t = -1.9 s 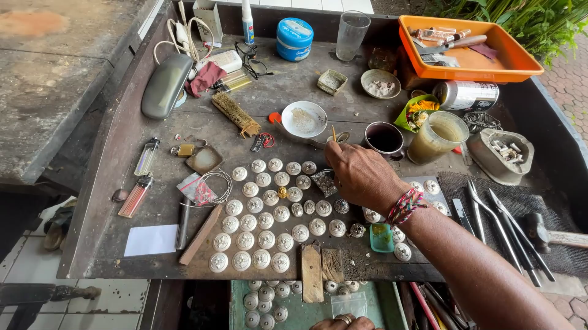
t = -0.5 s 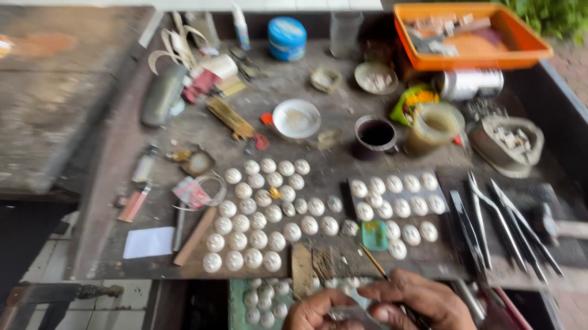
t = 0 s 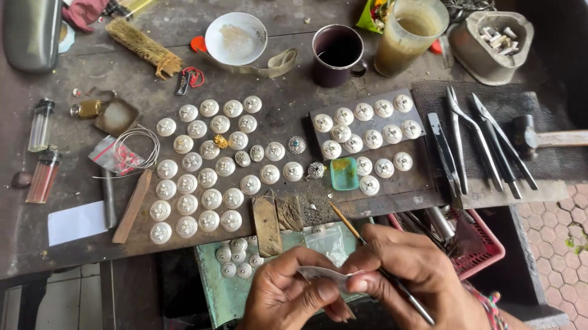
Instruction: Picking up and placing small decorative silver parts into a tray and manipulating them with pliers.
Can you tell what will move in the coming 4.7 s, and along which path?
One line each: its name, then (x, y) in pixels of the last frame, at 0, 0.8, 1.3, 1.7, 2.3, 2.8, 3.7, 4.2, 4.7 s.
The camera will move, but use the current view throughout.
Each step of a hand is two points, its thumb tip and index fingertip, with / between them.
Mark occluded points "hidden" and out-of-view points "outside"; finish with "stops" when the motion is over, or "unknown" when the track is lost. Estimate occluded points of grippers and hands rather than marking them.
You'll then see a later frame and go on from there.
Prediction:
thin wooden paintbrush: (379, 266) (366, 259) (361, 227) (410, 209) (382, 222) (371, 189) (367, 185) (370, 183) (375, 181)
small clear zip bag: (326, 278) (323, 271) (340, 275) (345, 270) (316, 240) (308, 205) (316, 194) (316, 198) (321, 192)
bunch of tiny silver ornaments: hidden hidden hidden hidden (294, 246) (278, 214) (310, 196) (316, 194) (314, 201)
left hand: (336, 286)/(338, 275) (342, 285)/(330, 276) (317, 304)/(325, 280) (317, 309)/(328, 271) (308, 256)/(297, 233) (295, 220)/(286, 203) (297, 214)/(289, 194) (309, 224)/(290, 196) (303, 225)/(290, 200)
right hand: (348, 282)/(349, 290) (332, 291)/(343, 277) (346, 271)/(328, 275) (384, 263)/(382, 266) (340, 250)/(355, 241) (343, 206)/(342, 172) (346, 198)/(343, 192) (349, 194)/(344, 188) (350, 193)/(348, 184)

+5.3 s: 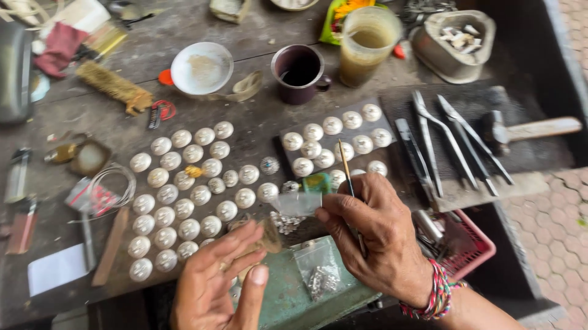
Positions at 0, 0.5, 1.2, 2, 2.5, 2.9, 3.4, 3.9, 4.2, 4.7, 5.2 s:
thin wooden paintbrush: (352, 194) (488, 142) (543, 98) (512, 171) hidden hidden hidden (476, 114) (476, 114) (476, 114) hidden
small clear zip bag: (298, 204) (448, 100) (449, 95) stops
steel pliers with curved handles: (436, 138) (436, 138) (436, 138) (436, 138) (436, 138) (436, 138) (436, 138) (435, 124) (430, 123) (472, 155) (341, 248)
left hand: (260, 265)/(238, 242) (298, 288)/(286, 272) (310, 294)/(299, 273) (309, 300)/(302, 272) (310, 303)/(301, 279) (310, 305)/(301, 281) (288, 286)/(295, 263) (312, 305)/(304, 282) (321, 298)/(308, 281) (248, 265)/(243, 263) (251, 250)/(252, 257)
right hand: (322, 211)/(323, 204) (465, 128)/(467, 143) (546, 135)/(509, 110) (506, 156)/(502, 150) (456, 158)/(479, 156) (449, 151)/(458, 137) (453, 146)/(470, 129) (437, 148)/(454, 154) (445, 147)/(457, 150) (468, 178)/(450, 181) (329, 253)/(348, 253)

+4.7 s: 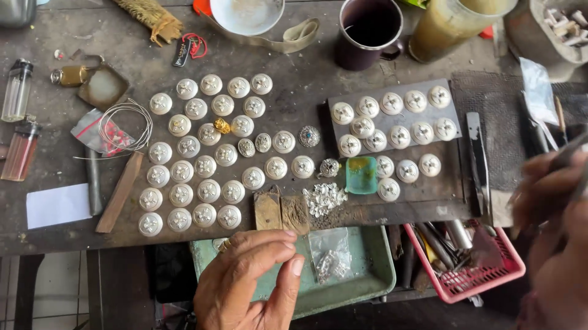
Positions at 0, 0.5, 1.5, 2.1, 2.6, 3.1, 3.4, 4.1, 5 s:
steel pliers with curved handles: (570, 170) (365, 230) (361, 227) (362, 226) (373, 226) (371, 229) (371, 230) (349, 264) (320, 269)
left hand: (299, 252)/(293, 249) (295, 231)/(295, 239) (294, 243)/(303, 254) (293, 242)/(304, 257) (292, 241)/(303, 254) (293, 241)/(304, 257) (293, 243)/(304, 254) (272, 262)/(280, 250) (257, 265)/(252, 257)
right hand: (583, 199)/(540, 196) (370, 247)/(390, 250) (370, 244)/(396, 250) (371, 244)/(396, 250) (384, 254)/(410, 253) (380, 250)/(405, 252) (378, 250)/(406, 254) (364, 267)/(384, 238) (336, 279)/(351, 267)

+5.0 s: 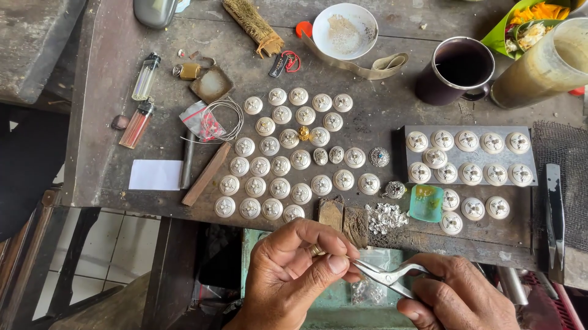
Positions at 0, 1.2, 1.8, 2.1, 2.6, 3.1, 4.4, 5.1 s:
steel pliers with curved handles: (397, 280) (394, 286) (394, 287) (394, 290) (396, 294) (438, 312) (440, 241) (407, 244)
left hand: (345, 262)/(339, 254) (344, 257)/(335, 245) (345, 256)/(330, 244) (348, 259)/(329, 242) (352, 265)/(332, 245) (378, 297)/(362, 281) (386, 300)/(371, 283) (388, 302)/(373, 287)
right hand: (403, 295)/(415, 288) (406, 308)/(408, 297) (406, 308)/(408, 297) (409, 311)/(412, 296) (408, 311)/(411, 298) (420, 303)/outside (431, 236)/(456, 253) (420, 248)/(432, 262)

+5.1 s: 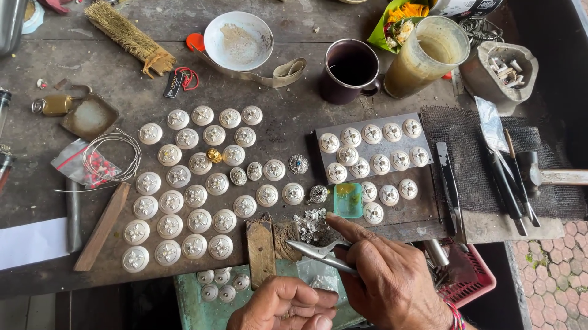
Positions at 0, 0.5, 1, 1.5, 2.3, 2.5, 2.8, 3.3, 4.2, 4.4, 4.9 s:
steel pliers with curved handles: (334, 256) (369, 252) (336, 254) (358, 247) (383, 253) (389, 292) outside outside (326, 297) stops
left hand: (329, 317)/(314, 304) (330, 314)/(313, 304) (328, 318)/(313, 305) (331, 315)/(314, 307) (319, 310)/(310, 297) (317, 316)/(304, 299) (314, 322)/(292, 303) (309, 321)/(293, 306) (255, 307)/(239, 292) (257, 305)/(238, 293) (262, 303)/(241, 288)
right hand: (345, 257)/(358, 268) (364, 248)/(380, 266) (348, 257)/(364, 268) (353, 245)/(372, 257) (350, 258)/(387, 281) (330, 305)/outside (325, 324)/outside (317, 324)/outside (336, 325)/(337, 305) (338, 322)/(342, 306) (340, 323)/(344, 304)

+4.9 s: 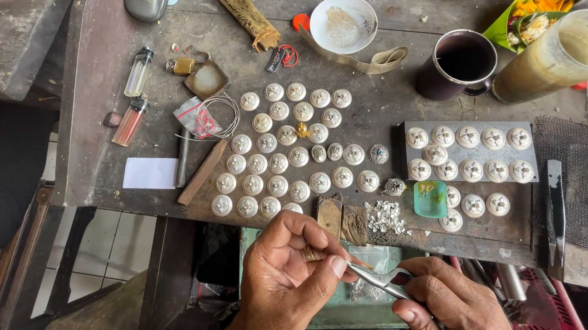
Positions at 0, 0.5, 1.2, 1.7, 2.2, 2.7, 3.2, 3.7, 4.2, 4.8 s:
steel pliers with curved handles: (390, 285) (392, 291) (393, 294) (424, 326) (438, 300) (453, 241) (407, 240) (450, 322) (414, 292) (394, 280)
left hand: (341, 263)/(322, 246) (341, 264)/(321, 249) (346, 268)/(323, 251) (382, 297)/(365, 284) (383, 293)/(370, 279) (389, 294)/(375, 285) (389, 299)/(376, 286) (385, 293)/(364, 277) (360, 273)/(339, 256) (341, 255)/(316, 241)
right hand: (402, 309)/(406, 295) (402, 312)/(411, 302) (403, 311)/(411, 302) (421, 322)/outside (459, 315)/(457, 309) (451, 245)/(474, 262) (433, 247)/(436, 254) (406, 296)/(438, 329) (399, 307)/(418, 303) (400, 296)/(410, 290)

